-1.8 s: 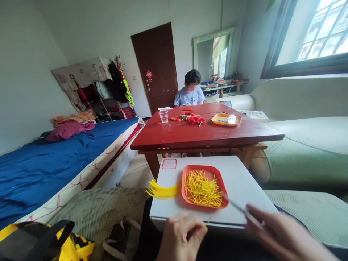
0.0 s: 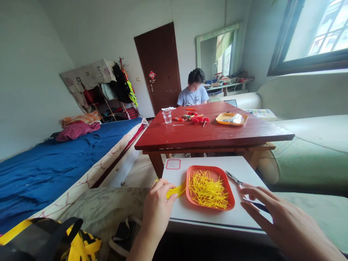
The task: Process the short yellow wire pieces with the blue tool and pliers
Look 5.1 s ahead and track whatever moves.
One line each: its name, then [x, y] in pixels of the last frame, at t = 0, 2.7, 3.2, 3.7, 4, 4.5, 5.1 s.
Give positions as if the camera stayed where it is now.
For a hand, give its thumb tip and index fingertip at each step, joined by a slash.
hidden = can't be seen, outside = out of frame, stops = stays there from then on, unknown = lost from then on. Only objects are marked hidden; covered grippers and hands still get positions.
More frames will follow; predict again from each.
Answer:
blue-handled tool: [261, 207] [249, 236] [251, 238] [253, 241] [254, 243] [243, 231] [228, 234]
short yellow wire piece: hidden [226, 234] [231, 255] [232, 253] [221, 232] [228, 247] [215, 231]
left hand: [172, 193]/[176, 192] [229, 249]/outside outside [226, 257]/outside [215, 230]/[213, 240] [223, 249]/[232, 250] [214, 227]/[214, 238]
right hand: [244, 200]/[239, 194] [229, 238]/[227, 244] unknown

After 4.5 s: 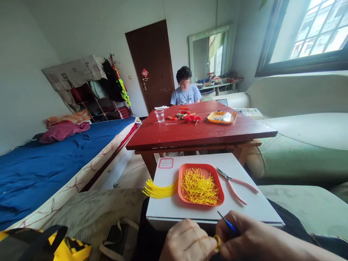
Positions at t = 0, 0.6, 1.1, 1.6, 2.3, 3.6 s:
blue-handled tool: [231, 226] [217, 230] hidden hidden [212, 227] hidden
short yellow wire piece: [217, 242] [205, 228] [206, 228] [205, 219] [204, 222] [205, 224]
left hand: [213, 245]/[221, 245] [204, 224]/[204, 235] [206, 227]/[206, 234] [198, 218]/[205, 227] [203, 224]/[202, 233] [212, 234]/[205, 227]
right hand: [224, 254]/[223, 251] [217, 235]/[216, 246] unknown

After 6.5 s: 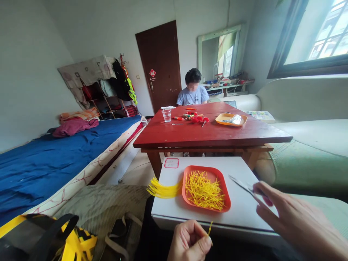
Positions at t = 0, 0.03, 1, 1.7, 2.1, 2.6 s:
pink-handled pliers: [251, 192] [251, 202] hidden [243, 186] stops
blue-handled tool: [262, 194] [261, 203] hidden [224, 211] [232, 212] [231, 209]
left hand: [213, 236]/[203, 245] [214, 236]/[203, 245] [203, 212]/[209, 221] [193, 197]/[197, 201] [176, 201]/[181, 200] [180, 191]/[183, 192]
right hand: [254, 204]/[249, 196] [254, 211]/[246, 203] unknown

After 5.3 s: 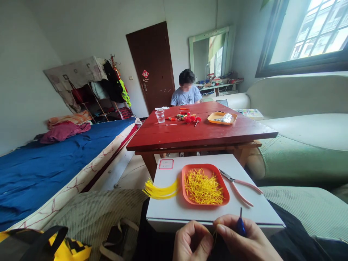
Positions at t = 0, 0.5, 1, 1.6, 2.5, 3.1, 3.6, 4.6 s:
short yellow wire piece: hidden [214, 231] hidden hidden [221, 252] [218, 247] [217, 245] [210, 235]

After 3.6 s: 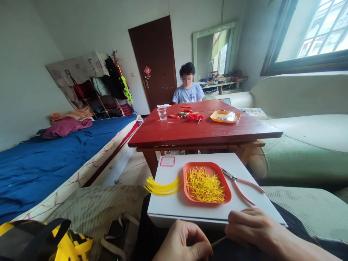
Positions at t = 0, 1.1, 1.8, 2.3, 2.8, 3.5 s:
blue-handled tool: hidden [231, 219] hidden hidden [213, 225] [207, 212]
short yellow wire piece: [218, 241] [210, 232] [204, 224] [206, 222] [207, 221] [199, 203]
left hand: [218, 247]/[210, 257] [212, 236]/[214, 236] [203, 221]/[204, 230] [207, 220]/[207, 229] [206, 218]/[204, 223] [196, 205]/[199, 214]
right hand: [239, 235]/[240, 249] [217, 241]/[223, 243] unknown

